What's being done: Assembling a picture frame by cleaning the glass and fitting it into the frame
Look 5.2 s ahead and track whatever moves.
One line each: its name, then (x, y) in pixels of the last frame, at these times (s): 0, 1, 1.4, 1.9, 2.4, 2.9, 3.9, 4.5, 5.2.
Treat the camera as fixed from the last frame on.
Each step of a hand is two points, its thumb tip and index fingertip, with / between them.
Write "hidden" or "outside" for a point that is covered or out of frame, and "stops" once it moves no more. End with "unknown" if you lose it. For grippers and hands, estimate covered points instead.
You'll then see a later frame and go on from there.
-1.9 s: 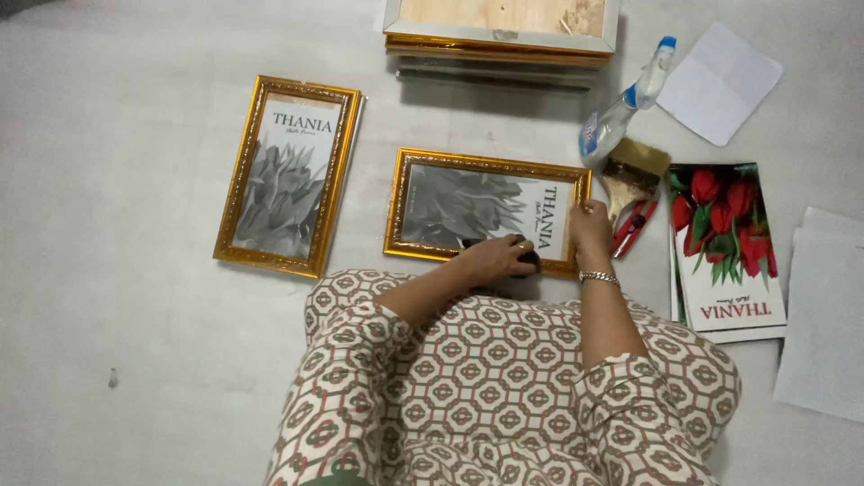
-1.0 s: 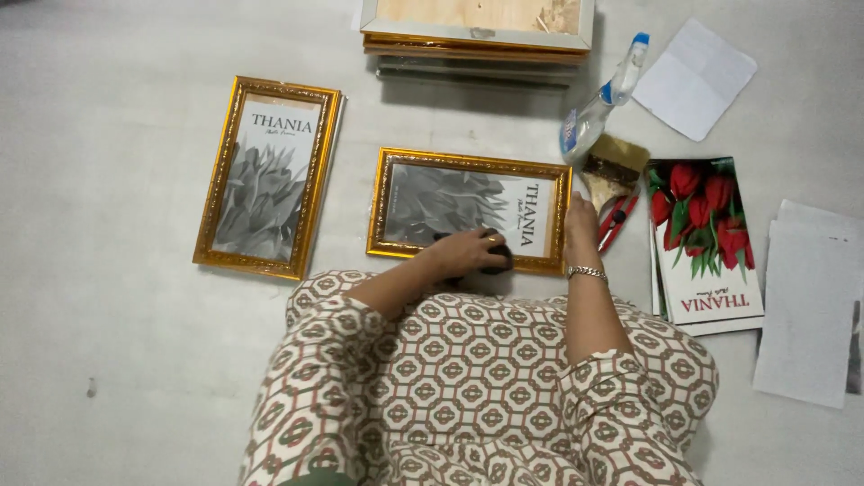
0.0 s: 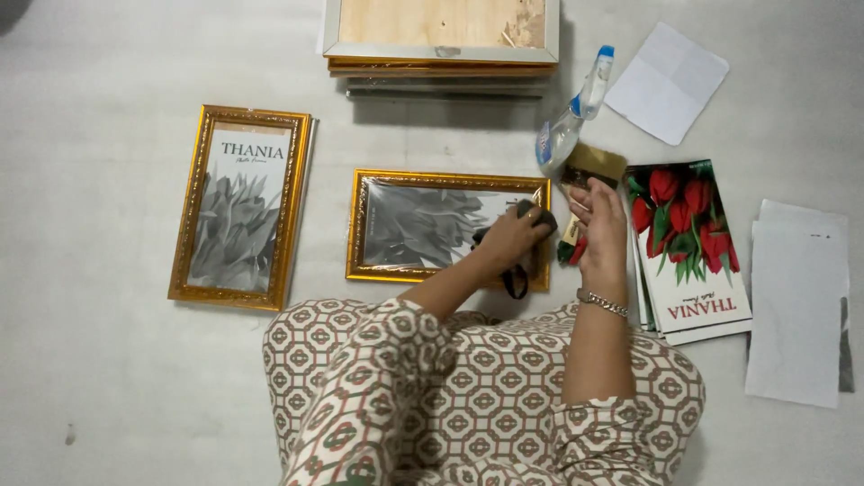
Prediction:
dark cleaning cloth: (521, 236) (409, 208) (423, 213) (486, 219) (417, 210) (494, 229) (497, 242) (451, 247) (365, 257)
left hand: (527, 243)/(544, 228) (407, 185)/(420, 172) (427, 198)/(430, 180) (491, 212)/(508, 195) (417, 179)/(411, 182) (499, 219)/(509, 203) (504, 233)/(516, 219) (458, 259)/(468, 235) (366, 253)/(383, 241)
right hand: (598, 186)/(592, 180) (569, 197)/(565, 187) (559, 200)/(557, 188) (561, 203)/(557, 192) (559, 201)/(556, 190) (563, 203)/(559, 192) (562, 201)/(557, 193) (561, 199)/(559, 188) (575, 197)/(574, 186)

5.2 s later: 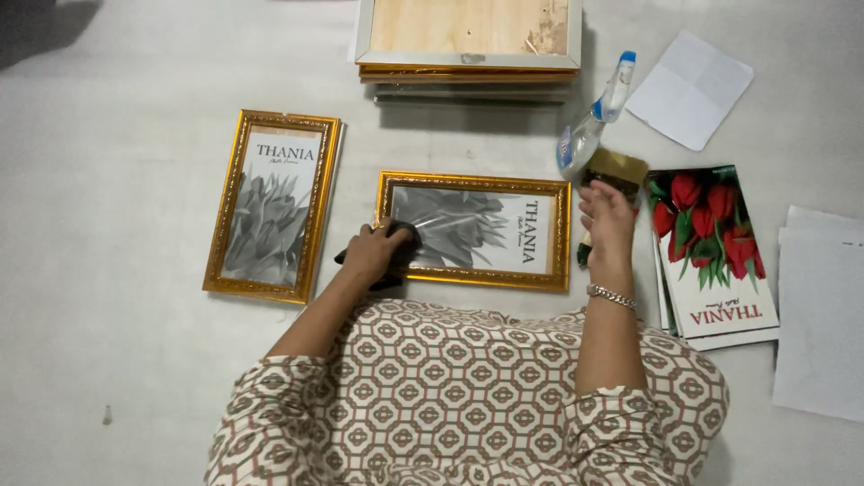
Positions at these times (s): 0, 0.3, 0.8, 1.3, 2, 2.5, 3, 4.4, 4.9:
dark cleaning cloth: (387, 251) (453, 256) (512, 264) (406, 249) (445, 227) (493, 236) (446, 210) (444, 263) (466, 216)
left hand: (389, 247)/(405, 236) (461, 261)/(475, 250) (516, 271)/(531, 263) (423, 261)/(430, 239) (454, 217)/(468, 209) (507, 222)/(521, 212) (452, 194)/(464, 184) (454, 266)/(466, 257) (470, 209)/(490, 197)
right hand: (597, 194)/(596, 184) (631, 191)/(624, 186) (620, 194)/(615, 189) (610, 192)/(604, 186) (605, 195)/(600, 189) (599, 195)/(594, 190) (602, 196)/(597, 191) (585, 195)/(579, 191) (585, 195)/(580, 190)

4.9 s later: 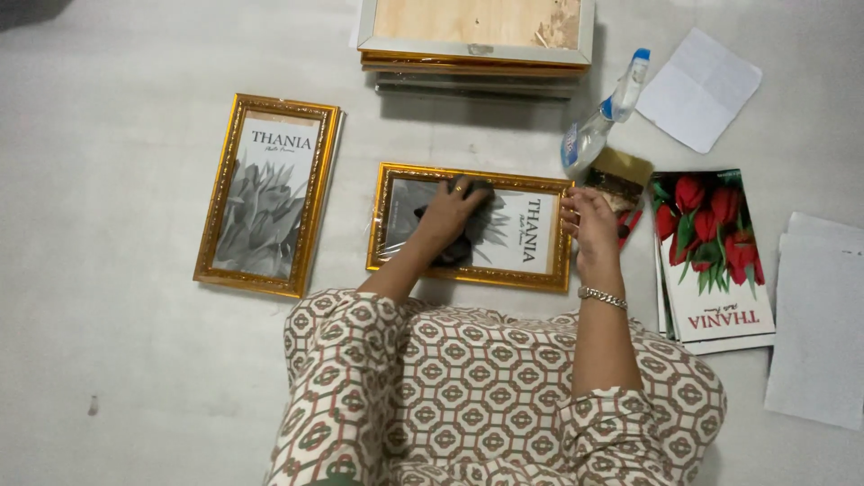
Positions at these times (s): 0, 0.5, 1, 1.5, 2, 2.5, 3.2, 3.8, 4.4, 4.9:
dark cleaning cloth: (460, 213) (490, 204) (514, 250) (530, 254) (535, 201) (505, 264) (464, 263) (446, 239) (428, 193) (404, 243)
left hand: (465, 206)/(486, 195) (504, 196)/(522, 184) (523, 246)/(548, 240) (543, 255)/(560, 244) (552, 190)/(568, 175) (507, 262)/(527, 259) (471, 264)/(489, 257) (450, 239)/(466, 229) (433, 181)/(448, 167) (409, 234)/(425, 225)
right hand: (580, 196)/(575, 190) (581, 195)/(577, 189) (629, 195)/(622, 187) (631, 193)/(622, 186) (626, 192)/(619, 186) (616, 193)/(606, 187) (604, 193)/(596, 188) (599, 194)/(592, 189) (594, 194)/(588, 190) (590, 195)/(585, 192)

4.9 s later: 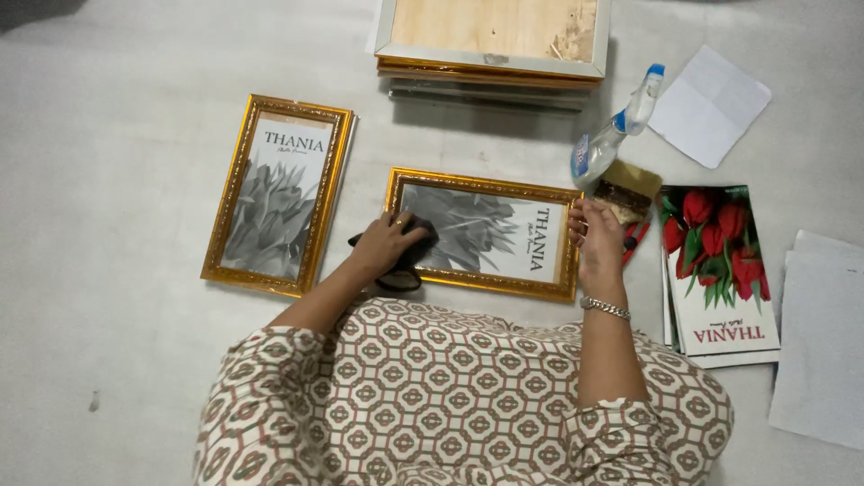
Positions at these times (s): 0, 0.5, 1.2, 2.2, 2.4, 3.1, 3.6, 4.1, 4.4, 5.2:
gold picture frame with wooden backing: (481, 234) (481, 234) (481, 234) (481, 234) (481, 234) (502, 233) (496, 235) (515, 216) (521, 186) (518, 205)
dark cleaning cloth: (402, 248) (409, 225) (410, 182) (364, 213) stops
left hand: (408, 239)/(425, 230) (404, 219)/(423, 204) (404, 173)/(411, 149) (381, 215)/(379, 188) (392, 206)/(386, 184) (416, 202)/(402, 198) (401, 200)/(398, 197) (406, 187)/(404, 182) (402, 170)/(404, 159) (407, 188)/(410, 187)
right hand: (589, 205)/(584, 202) (589, 207)/(584, 204) (587, 207)/(581, 202) (607, 207)/(605, 206) (608, 210)/(610, 207) (596, 223)/(604, 219) (591, 223)/(598, 220) (639, 202)/(638, 195) (647, 200)/(655, 186) (637, 230)/(636, 205)

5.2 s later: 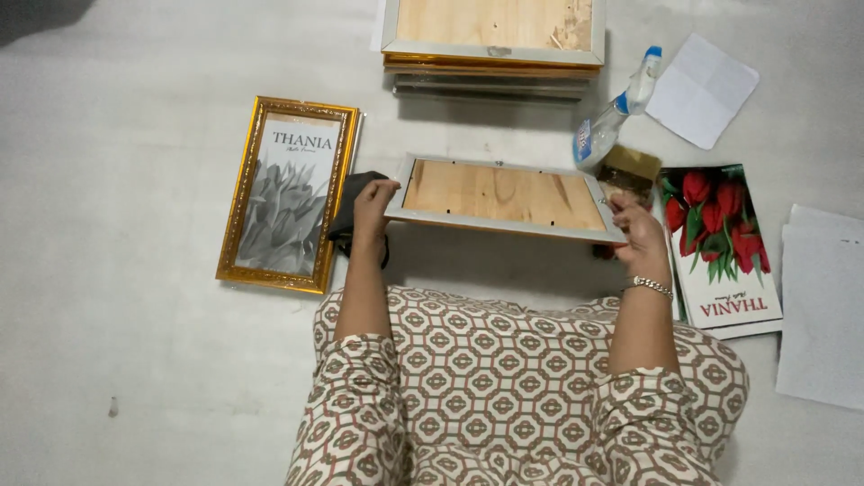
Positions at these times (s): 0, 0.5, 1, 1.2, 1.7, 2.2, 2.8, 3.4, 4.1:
gold picture frame with wooden backing: (504, 196) (498, 215) stops
wide paintbrush: (624, 182) (624, 182) (624, 182) (619, 186) (621, 215) (598, 199) (581, 195) (560, 237) (501, 260)
left hand: (394, 186)/(397, 185) (403, 220)/(395, 214) (403, 221)/(392, 213) (403, 214)/(388, 209) (407, 216)/(403, 214) (380, 200)/(372, 186) (376, 217)/(378, 205) (381, 230)/(378, 203) (389, 230)/(379, 202)
right hand: (619, 217)/(617, 194) (582, 229)/(589, 225) (594, 229)/(594, 218) (598, 230)/(609, 221) (656, 201)/(662, 196) (611, 201)/(609, 190) (592, 190)/(600, 185) (589, 225)/(587, 219) (559, 259)/(553, 241)

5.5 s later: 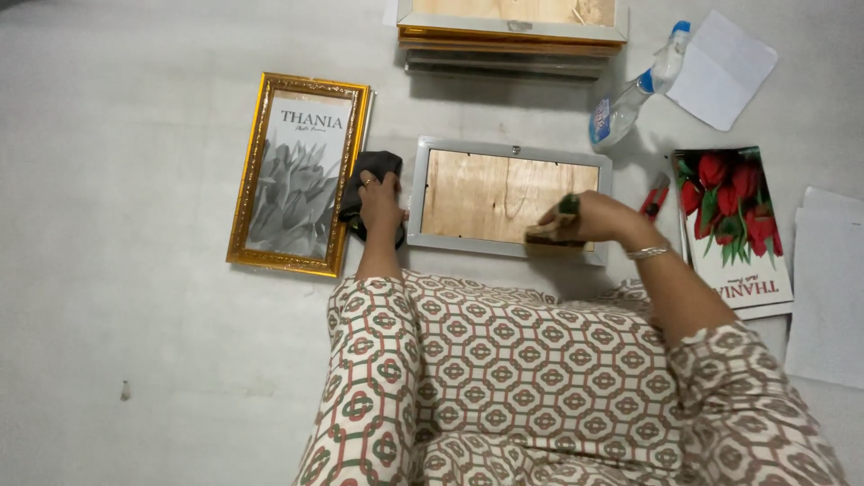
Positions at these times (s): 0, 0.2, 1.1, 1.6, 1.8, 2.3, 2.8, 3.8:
wide paintbrush: (556, 229) (453, 209) (452, 196) (480, 149) (562, 153) (460, 148) (631, 162) (550, 187)
right hand: (549, 239)/(544, 225) (455, 208)/(450, 189) (439, 185)/(440, 179) (481, 158)/(475, 140) (566, 164)/(561, 146) (458, 161)/(454, 138) (631, 177)/(636, 162) (546, 191)/(549, 172)

